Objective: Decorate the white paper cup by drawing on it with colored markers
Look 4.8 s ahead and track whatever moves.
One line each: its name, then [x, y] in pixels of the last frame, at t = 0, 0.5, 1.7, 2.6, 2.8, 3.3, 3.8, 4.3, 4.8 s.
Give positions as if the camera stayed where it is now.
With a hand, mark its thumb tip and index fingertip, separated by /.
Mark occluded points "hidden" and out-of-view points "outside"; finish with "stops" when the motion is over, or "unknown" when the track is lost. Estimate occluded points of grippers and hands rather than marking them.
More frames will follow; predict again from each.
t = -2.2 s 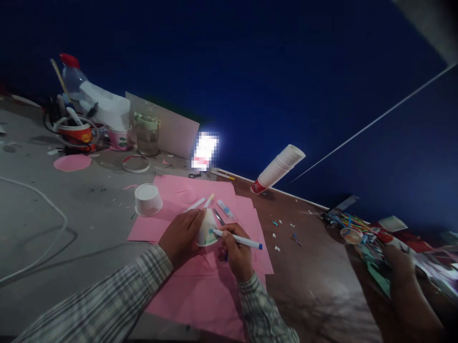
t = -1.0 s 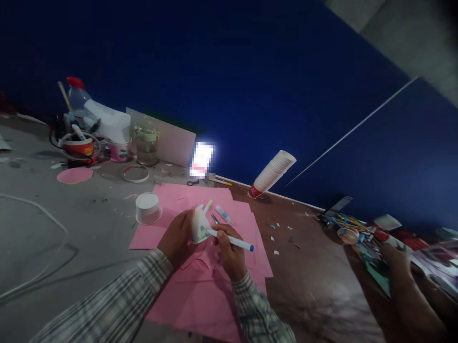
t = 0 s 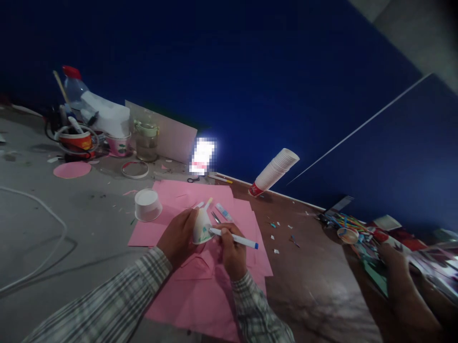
white paper cup with drawings: [203, 227] [201, 222] [208, 227] [230, 212] stops
white marker with blue end: [235, 238] [258, 235] [257, 245] [228, 257] [230, 258] [224, 266] [221, 263] [214, 269] [224, 267]
blue marker cap: [227, 259] [227, 259] [239, 236] [207, 239] [210, 239] [197, 226] [201, 232] [203, 233] [210, 230]
left hand: [199, 234]/[201, 208] [205, 233]/[193, 201] [201, 242]/[195, 209] [205, 239]/[208, 236] [206, 239]/[212, 234] [198, 223]/[196, 220] [201, 227]/[199, 225] [203, 231]/[205, 227] [198, 225]/[197, 217]
right hand: [223, 225]/[215, 229] [246, 218]/[243, 209] [242, 230]/[244, 217] [216, 242]/[217, 231] [218, 244]/[216, 233] [211, 260]/[205, 244] [208, 253]/[205, 245] [200, 254]/[192, 242] [212, 250]/[203, 239]

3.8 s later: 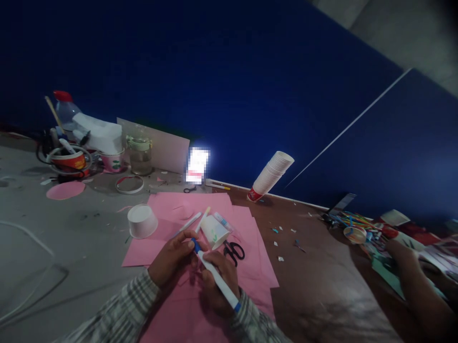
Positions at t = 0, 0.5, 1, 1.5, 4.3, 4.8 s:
white marker with blue end: [218, 280] [212, 286] [222, 285] [239, 222] [198, 221] [198, 221]
blue marker cap: [197, 247] [199, 247] [205, 245] [235, 204] [204, 210] [204, 210]
white marker with yellow end: [220, 186] [220, 186] [220, 186] [220, 186] [182, 244] [176, 232]
yellow marker cap: [227, 188] [227, 188] [227, 188] [227, 188] [189, 273] [222, 263]
left hand: [196, 241]/[195, 238] [198, 246]/[201, 240] [193, 239]/[193, 230] [187, 239]/[195, 232] [181, 238]/[188, 255] [179, 229]/[190, 235]
right hand: [204, 270]/[201, 260] [198, 270]/[188, 259] [209, 266]/[198, 254] [238, 215]/[231, 210] [181, 276]/[168, 288] [217, 266]/[204, 262]

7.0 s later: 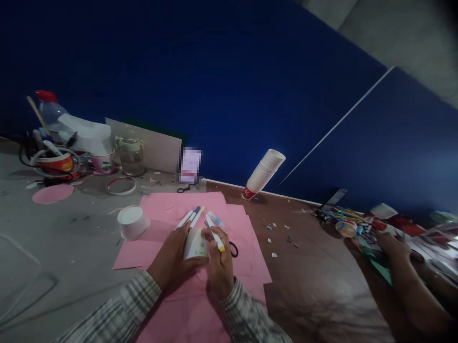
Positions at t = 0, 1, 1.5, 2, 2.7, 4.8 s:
white paper cup with drawings: [196, 246] [197, 251] [201, 263] [203, 269] hidden [204, 273]
white marker with yellow end: [215, 234] [230, 236] [232, 219] [190, 176] [204, 165] [219, 160]
left hand: [200, 255]/[194, 220] [202, 263]/[193, 236] [205, 276]/[200, 249] [195, 273]/[196, 247] unknown
right hand: [214, 239]/[206, 230] [236, 231]/[223, 228] [216, 214]/[211, 204] [190, 182]/[182, 177] [180, 162]/[195, 161] [204, 162]/[208, 158]

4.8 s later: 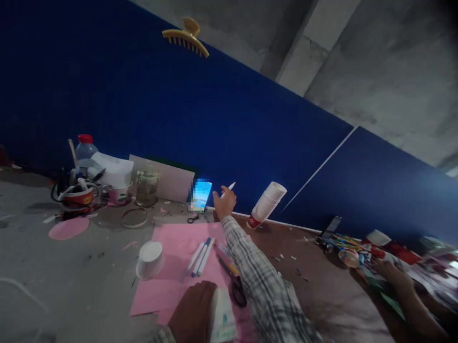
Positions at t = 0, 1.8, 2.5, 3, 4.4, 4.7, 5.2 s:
white marker with yellow end: [228, 191] hidden [251, 237] [216, 228] [200, 221] [199, 210] [203, 222]
left hand: [230, 332]/[216, 287] [207, 305]/[215, 284] [229, 332]/[214, 283] unknown
right hand: [216, 192]/[218, 188] [203, 210]/[200, 213] [246, 245]/[245, 229] [214, 233]/[208, 228] [201, 225]/[194, 217] [200, 214]/[194, 210] [203, 225]/[196, 216]

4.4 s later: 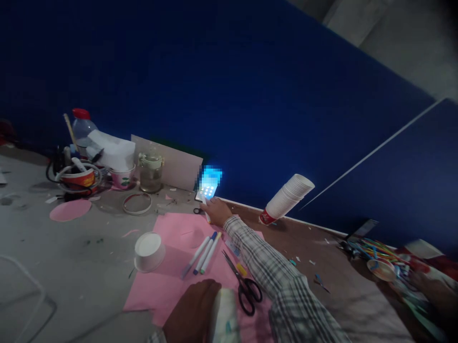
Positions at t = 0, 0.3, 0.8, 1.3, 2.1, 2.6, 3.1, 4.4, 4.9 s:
white paper cup with drawings: [225, 316] [225, 315] [225, 317] [225, 316] [225, 316] [225, 318] [221, 304] [218, 297] [222, 301]
white marker with yellow end: [206, 212] [205, 201] [209, 213] [205, 199] [213, 210] [230, 208] [288, 305] [266, 314] [255, 310]
left hand: [207, 312]/[218, 287] [210, 308]/[219, 286] [210, 312]/[219, 286] [208, 311]/[218, 286] [212, 313]/[219, 287] [230, 337]/[216, 284] [227, 322]/[220, 282] [225, 316]/[213, 270] [232, 332]/[211, 267]
right hand: [207, 217]/[201, 207] [206, 204]/[200, 200] [210, 217]/[202, 207] [206, 202]/[200, 199] [214, 210]/[207, 205] [227, 211]/[219, 203] [275, 292]/[266, 281] [251, 309]/[248, 290] [237, 314]/[245, 292]

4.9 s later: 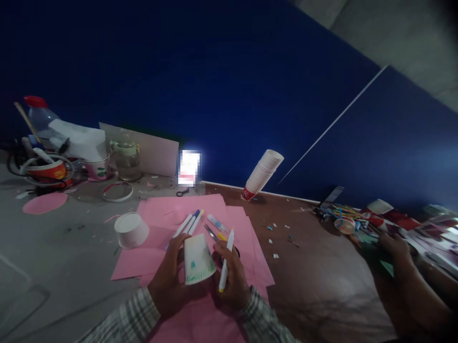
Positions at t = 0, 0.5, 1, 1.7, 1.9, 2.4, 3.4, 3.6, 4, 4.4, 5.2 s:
white marker with yellow end: [226, 262] [220, 271] [241, 267] [237, 268] [237, 268] [237, 267] [238, 268] [238, 268] [238, 268] [239, 270] [238, 265]
left hand: [208, 281]/[190, 237] [207, 277]/[194, 237] [206, 277]/[203, 247] unknown
right hand: [212, 269]/[216, 249] [211, 272]/[210, 258] [246, 266]/[224, 260] [226, 254]/[217, 264] [226, 253]/[216, 263] [223, 251]/[216, 263] [224, 251]/[217, 263] [223, 251]/[217, 263] [224, 251]/[217, 263] [229, 253]/[221, 269] [227, 248]/[219, 260]

